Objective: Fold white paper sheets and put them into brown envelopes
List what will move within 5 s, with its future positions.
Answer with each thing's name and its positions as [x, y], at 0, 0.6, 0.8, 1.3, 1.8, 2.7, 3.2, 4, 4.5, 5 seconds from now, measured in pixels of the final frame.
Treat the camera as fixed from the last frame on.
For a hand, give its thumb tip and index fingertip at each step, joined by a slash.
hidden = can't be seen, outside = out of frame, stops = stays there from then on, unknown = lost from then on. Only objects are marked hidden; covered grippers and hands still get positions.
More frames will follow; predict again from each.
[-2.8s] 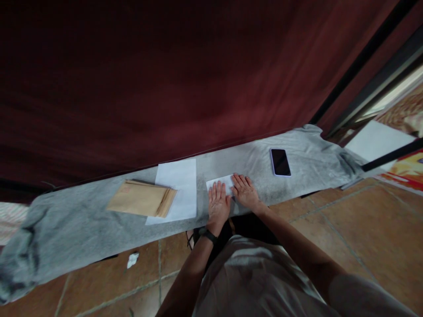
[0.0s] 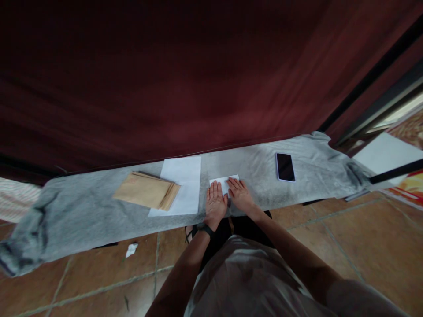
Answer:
folded white paper: [224, 186] [224, 185] [224, 185] [224, 186] [225, 186] [226, 187] [225, 187] [227, 188] [227, 184] [254, 189]
left hand: [224, 195]/[219, 183] [224, 196]/[219, 183] [224, 196]/[219, 184] [224, 195]/[219, 184] [228, 194]/[222, 183] [225, 192]/[221, 180] [222, 192]/[216, 181] [218, 195]/[212, 184] [237, 197]/[235, 180] [244, 196]/[252, 179]
right hand: [231, 191]/[227, 182] [227, 190]/[225, 180] [228, 191]/[225, 181] [230, 191]/[228, 181] [236, 191]/[236, 180] [235, 190]/[234, 180] [236, 190]/[236, 179] [236, 180]/[236, 176] [240, 182]/[237, 181] [258, 180]/[244, 177]

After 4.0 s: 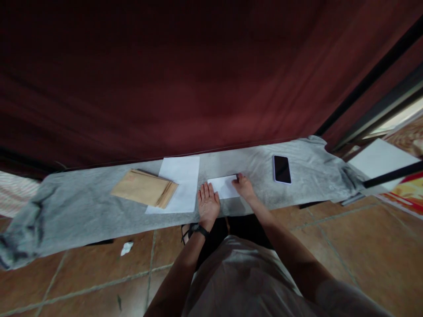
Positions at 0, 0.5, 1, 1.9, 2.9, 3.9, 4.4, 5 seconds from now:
folded white paper: [224, 188] [224, 183] [250, 189] [225, 186] stops
left hand: [215, 194]/[210, 184] [233, 197]/[232, 180] [240, 195]/[248, 179] [213, 194]/[209, 186] [229, 191]/[223, 180] [219, 194]/[212, 183] [229, 194]/[224, 182] [222, 199]/[215, 187]
right hand: [234, 181]/[233, 177] [237, 181]/[234, 180] [255, 180]/[241, 177] [238, 183]/[236, 178] [230, 194]/[226, 183] [226, 193]/[224, 182] [235, 192]/[234, 181] [235, 192]/[235, 181]

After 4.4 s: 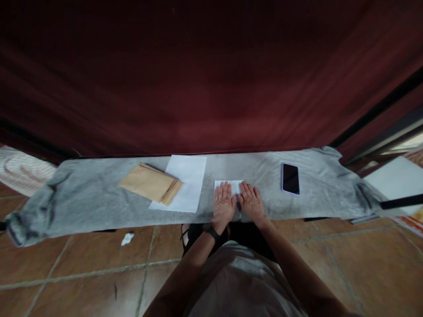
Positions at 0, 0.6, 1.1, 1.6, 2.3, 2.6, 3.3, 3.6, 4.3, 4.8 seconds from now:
brown envelope: [147, 183] [147, 183] [147, 183] [145, 183] [145, 184] [155, 184] [178, 185] [192, 186] [205, 191] [210, 199]
left hand: [233, 198]/[229, 185] [226, 202]/[220, 190] [227, 204]/[220, 191] [171, 191]/[163, 185] [153, 196]/[151, 194] unknown
right hand: [240, 197]/[240, 185] [240, 197]/[240, 185] [233, 200]/[231, 189] [231, 201]/[230, 190] [231, 200]/[230, 190] [231, 201]/[230, 190] [232, 200]/[230, 190] [221, 195]/[221, 189] [224, 196]/[221, 195] [232, 199]/[226, 195]

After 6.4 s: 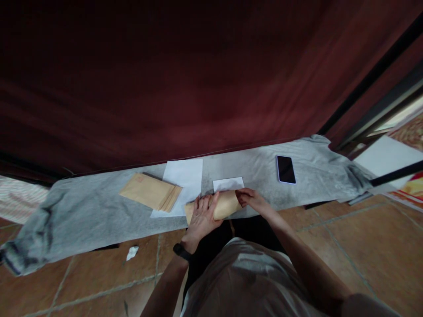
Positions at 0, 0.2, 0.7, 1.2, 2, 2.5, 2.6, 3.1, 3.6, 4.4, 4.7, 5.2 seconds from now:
folded white paper: [229, 186] [229, 186] [230, 188] [238, 191] [242, 188] [248, 186] [249, 186] hidden hidden hidden hidden hidden
brown envelope: [213, 207] [205, 206] [200, 210] [199, 210] [211, 204] [214, 199] [214, 199] [222, 180] [225, 174] stops
left hand: [220, 218]/[217, 193] [213, 216]/[204, 192] [209, 217]/[197, 195] [209, 217]/[198, 194] [220, 213]/[214, 190] [220, 211]/[217, 188] [220, 211]/[217, 188] [228, 200]/[224, 196] [229, 194]/[226, 190] [222, 194]/[221, 184] [236, 187]/[238, 178] [233, 188]/[235, 179]
right hand: [241, 196]/[237, 193] [239, 188]/[243, 184] [240, 187]/[241, 185] [247, 187]/[247, 189] [234, 195]/[232, 196] unknown

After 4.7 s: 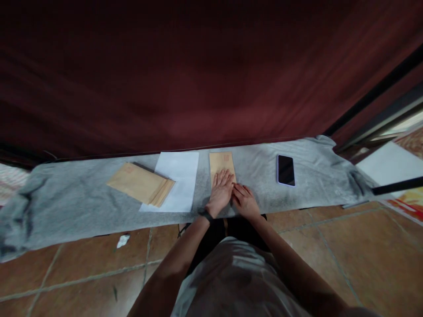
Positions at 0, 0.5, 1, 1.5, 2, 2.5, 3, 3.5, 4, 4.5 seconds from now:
left hand: [232, 185]/[235, 177] [228, 187]/[232, 176] [226, 204]/[229, 193] [225, 202]/[230, 194] [220, 199]/[225, 195] [218, 197]/[224, 193] [222, 211]/[222, 195] [228, 210]/[225, 195] [223, 209]/[220, 194] [216, 198]/[216, 187]
right hand: [234, 198]/[229, 189] [233, 198]/[228, 189] [228, 183]/[224, 173] [222, 170]/[219, 160] [233, 200]/[227, 194] [228, 201]/[223, 194] [226, 209]/[222, 197] [234, 206]/[230, 194] [232, 205]/[229, 193] [225, 205]/[222, 195]

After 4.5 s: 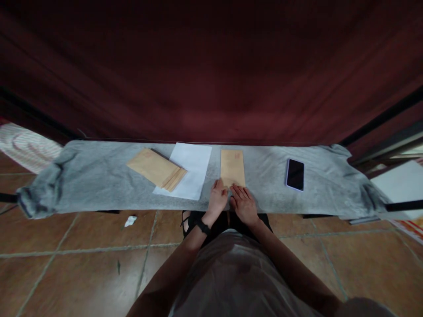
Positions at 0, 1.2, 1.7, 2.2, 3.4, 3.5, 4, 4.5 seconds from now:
left hand: [224, 191]/[225, 181] [223, 187]/[226, 178] [238, 172]/[238, 163] [237, 165]/[239, 157] [241, 211]/[239, 193] [240, 212]/[239, 193] [229, 214]/[230, 195] [226, 211]/[228, 194]
right hand: [232, 199]/[230, 189] [242, 195]/[238, 188] [236, 200]/[235, 188] [236, 200]/[235, 187] [239, 202]/[237, 189] [239, 203]/[237, 190] [247, 204]/[243, 192] [245, 190]/[245, 186]

